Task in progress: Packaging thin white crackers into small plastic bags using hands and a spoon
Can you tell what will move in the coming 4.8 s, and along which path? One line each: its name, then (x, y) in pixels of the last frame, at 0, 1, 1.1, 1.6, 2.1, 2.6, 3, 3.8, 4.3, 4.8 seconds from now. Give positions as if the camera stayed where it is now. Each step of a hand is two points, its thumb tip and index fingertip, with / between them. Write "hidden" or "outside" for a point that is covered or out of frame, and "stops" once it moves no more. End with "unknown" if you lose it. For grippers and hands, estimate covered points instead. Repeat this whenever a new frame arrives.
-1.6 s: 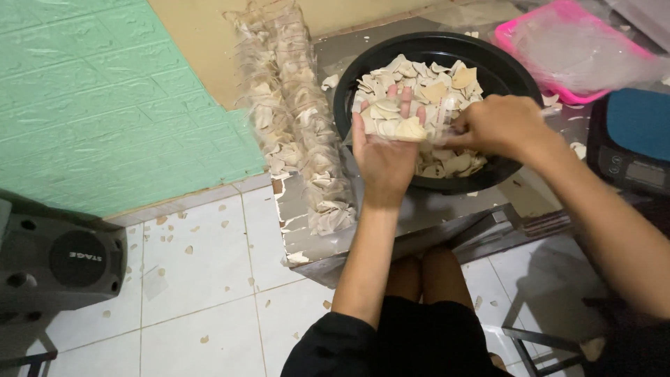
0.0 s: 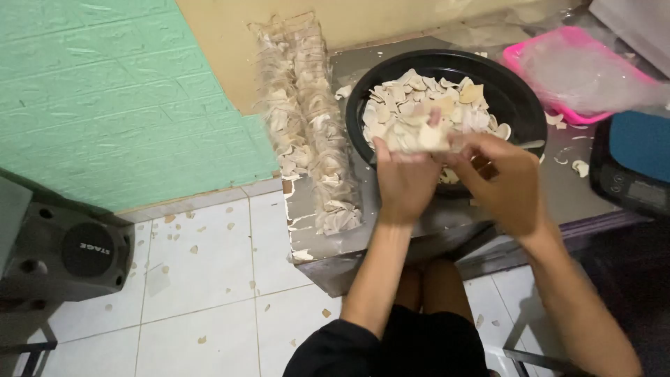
small clear plastic bag: (419, 136) (495, 228) (506, 229) (494, 237) (476, 242) (480, 249) (483, 253) (268, 244) (278, 177) (291, 168)
left hand: (373, 133)/(417, 103) (479, 245)/(460, 199) (484, 255)/(453, 198) (481, 263)/(466, 233) (475, 255)/(468, 237) (479, 262)/(475, 233) (494, 281)/(484, 236) (278, 254)/(262, 235) (279, 187)/(264, 173) (293, 181)/(270, 162)
right hand: (449, 160)/(451, 135) (504, 236)/(510, 230) (513, 239)/(527, 223) (490, 247)/(505, 228) (498, 249)/(502, 238) (515, 262)/(498, 246) (514, 254)/(519, 243) (511, 246)/(511, 231) (502, 246)/(495, 235) (497, 246)/(493, 234)

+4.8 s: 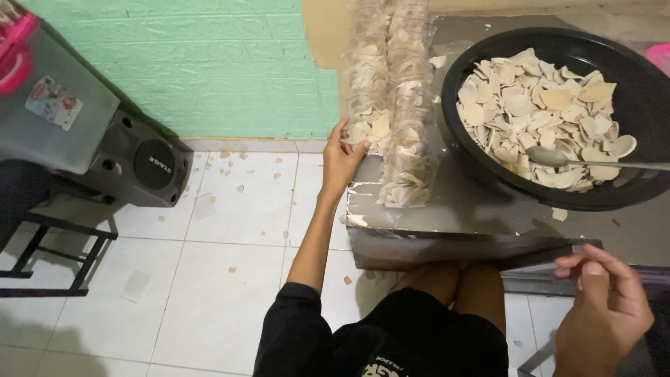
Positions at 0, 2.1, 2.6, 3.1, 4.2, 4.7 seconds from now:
small clear plastic bag: hidden hidden outside outside (509, 216) (497, 233)
right hand: (588, 263)/(588, 249) outside outside outside (621, 269)/(631, 253) (564, 274)/(541, 269)

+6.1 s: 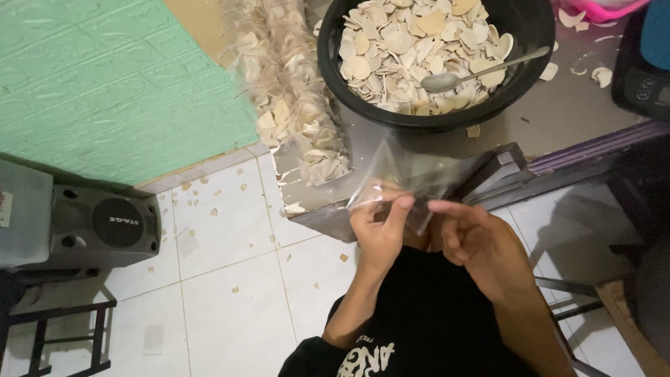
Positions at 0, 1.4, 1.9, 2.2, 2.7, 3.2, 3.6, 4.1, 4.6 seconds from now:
metal spoon: (478, 72) (478, 72) (478, 72) (478, 72) (478, 72) (477, 11) (432, 18) hidden hidden
small clear plastic bag: (403, 183) (449, 184) (444, 187) (431, 204) (382, 147) (373, 46) (368, 45) (368, 50) (370, 53)
left hand: (415, 192)/(410, 199) (474, 217)/(477, 202) (465, 201)/(456, 199) (415, 206)/(433, 151) (353, 138)/(340, 81) (341, 19)/(347, 12) (321, 26)/(340, 16) (327, 28)/(341, 18) (329, 27)/(343, 19)
right hand: (479, 210)/(433, 204) (499, 228)/(462, 176) (505, 222)/(450, 178) (497, 207)/(431, 168) (501, 82)/(489, 80) (499, 14)/(499, 13) (436, 17)/(435, 25) (450, 78)/(465, 71) (420, 101)/(445, 83)

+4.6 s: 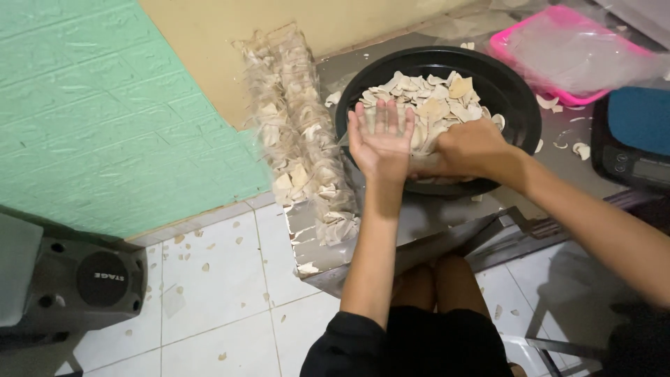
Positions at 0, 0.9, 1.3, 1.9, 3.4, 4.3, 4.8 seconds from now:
metal spoon: hidden hidden (426, 98) (446, 117) (422, 132) (410, 104) (456, 138)
left hand: (350, 112)/(361, 105) (352, 114)/(361, 108) (354, 111)/(367, 111) (351, 114)/(367, 110) (353, 115)/(362, 113) (356, 113)/(379, 104) (354, 118)/(362, 113)
right hand: (427, 172)/(447, 157) (420, 141)/(488, 118) (431, 86)/(450, 94) (461, 125)/(466, 126) (412, 131)/(475, 135) (446, 98)/(414, 99) (473, 136)/(463, 136)

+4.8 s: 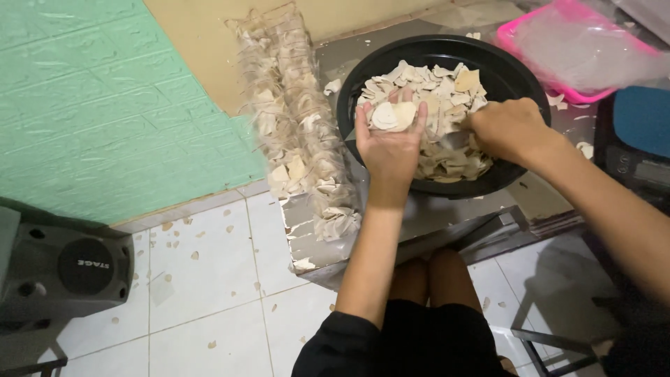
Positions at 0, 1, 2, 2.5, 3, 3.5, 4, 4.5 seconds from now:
metal spoon: (464, 133) (489, 88) hidden hidden hidden hidden hidden (495, 111)
small clear plastic bag: (394, 117) (396, 115) (397, 109) (445, 179) (405, 159) (435, 97) (434, 89) (430, 93)
left hand: (361, 108)/(369, 103) (361, 108)/(387, 93) (371, 112)/(378, 107) (425, 193)/(431, 182) (388, 172)/(389, 163) (427, 104)/(420, 114) (417, 100)/(414, 113) (415, 111)/(417, 93)
right hand: (483, 132)/(471, 131) (479, 94)/(516, 96) (440, 142)/(440, 94) (512, 156)/(511, 139) (470, 136)/(470, 129) (459, 147)/(459, 130) (451, 140)/(454, 127) (515, 106)/(531, 121)

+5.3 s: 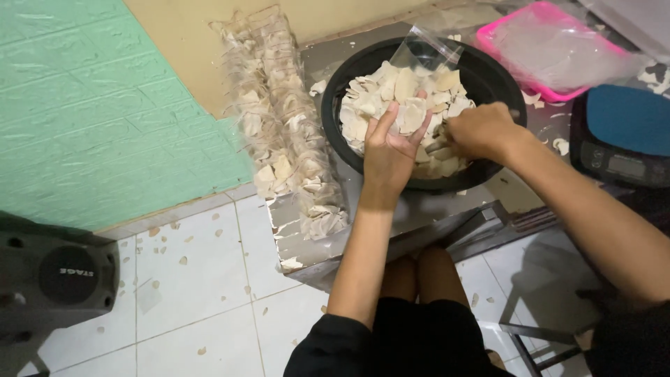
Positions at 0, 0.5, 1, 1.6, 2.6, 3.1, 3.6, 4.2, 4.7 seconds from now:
metal spoon: (446, 138) (448, 129) (452, 116) (461, 37) (448, 126) stops
small clear plastic bag: (410, 89) (413, 86) (410, 87) (419, 96) (417, 90) (450, 233) (383, 258) (356, 269) (261, 210)
left hand: (397, 97)/(393, 106) (400, 95)/(394, 111) (396, 105)/(402, 89) (408, 107)/(397, 91) (399, 112)/(397, 98) (425, 265)/(414, 223) (383, 282)/(368, 262) (367, 292)/(346, 262) (269, 221)/(260, 223)
right hand: (452, 144)/(459, 139) (436, 139)/(453, 135) (451, 119)/(506, 118) (455, 41)/(520, 60) (481, 96)/(467, 87) (484, 194)/(476, 194) (420, 247)/(405, 235) (408, 255)/(398, 245) (453, 246)/(439, 245)

